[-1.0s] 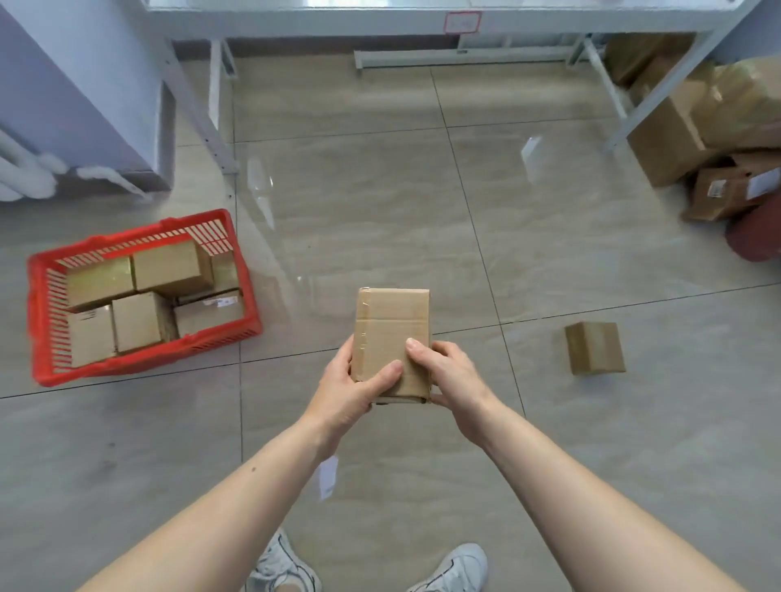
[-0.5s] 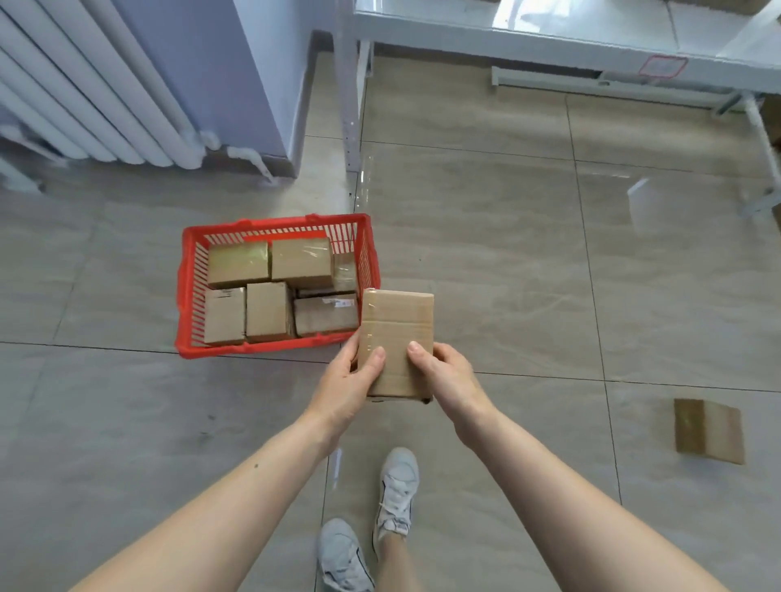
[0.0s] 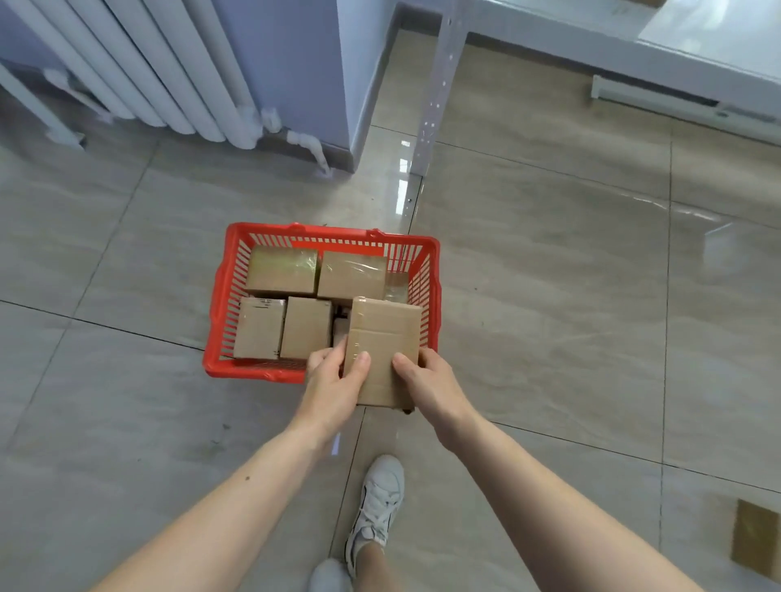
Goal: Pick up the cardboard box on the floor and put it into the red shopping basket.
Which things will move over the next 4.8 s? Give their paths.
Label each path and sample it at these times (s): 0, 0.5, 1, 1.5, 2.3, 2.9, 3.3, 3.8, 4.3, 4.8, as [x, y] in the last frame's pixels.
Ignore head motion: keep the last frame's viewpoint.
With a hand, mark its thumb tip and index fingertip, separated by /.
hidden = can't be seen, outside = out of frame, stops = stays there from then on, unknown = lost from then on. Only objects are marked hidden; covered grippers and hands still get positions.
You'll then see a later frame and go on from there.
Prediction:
small brown cardboard box: [383, 352] [357, 326] [350, 330] stops
left hand: [364, 350]/[360, 332] [331, 330]/[332, 319] [333, 331]/[330, 324] [336, 326]/[325, 319] [548, 370]/[526, 367] outside outside outside outside outside
right hand: [396, 353]/[394, 349] [364, 328]/[365, 319] [355, 335]/[363, 328] [369, 325]/[383, 327] [587, 416]/[576, 418] outside outside outside outside outside

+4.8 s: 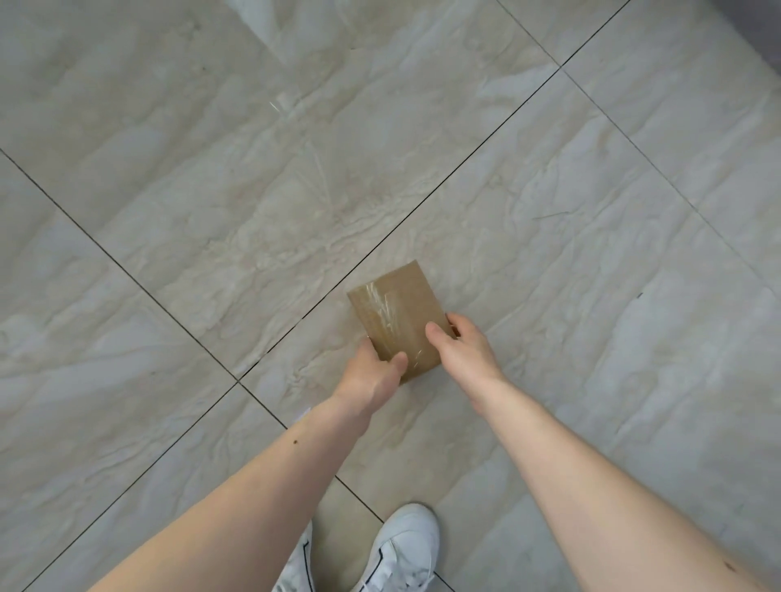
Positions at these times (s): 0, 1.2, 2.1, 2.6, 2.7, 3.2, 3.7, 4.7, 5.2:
cardboard box with shiny clear tape: [400, 320] hidden hidden hidden hidden hidden outside outside outside

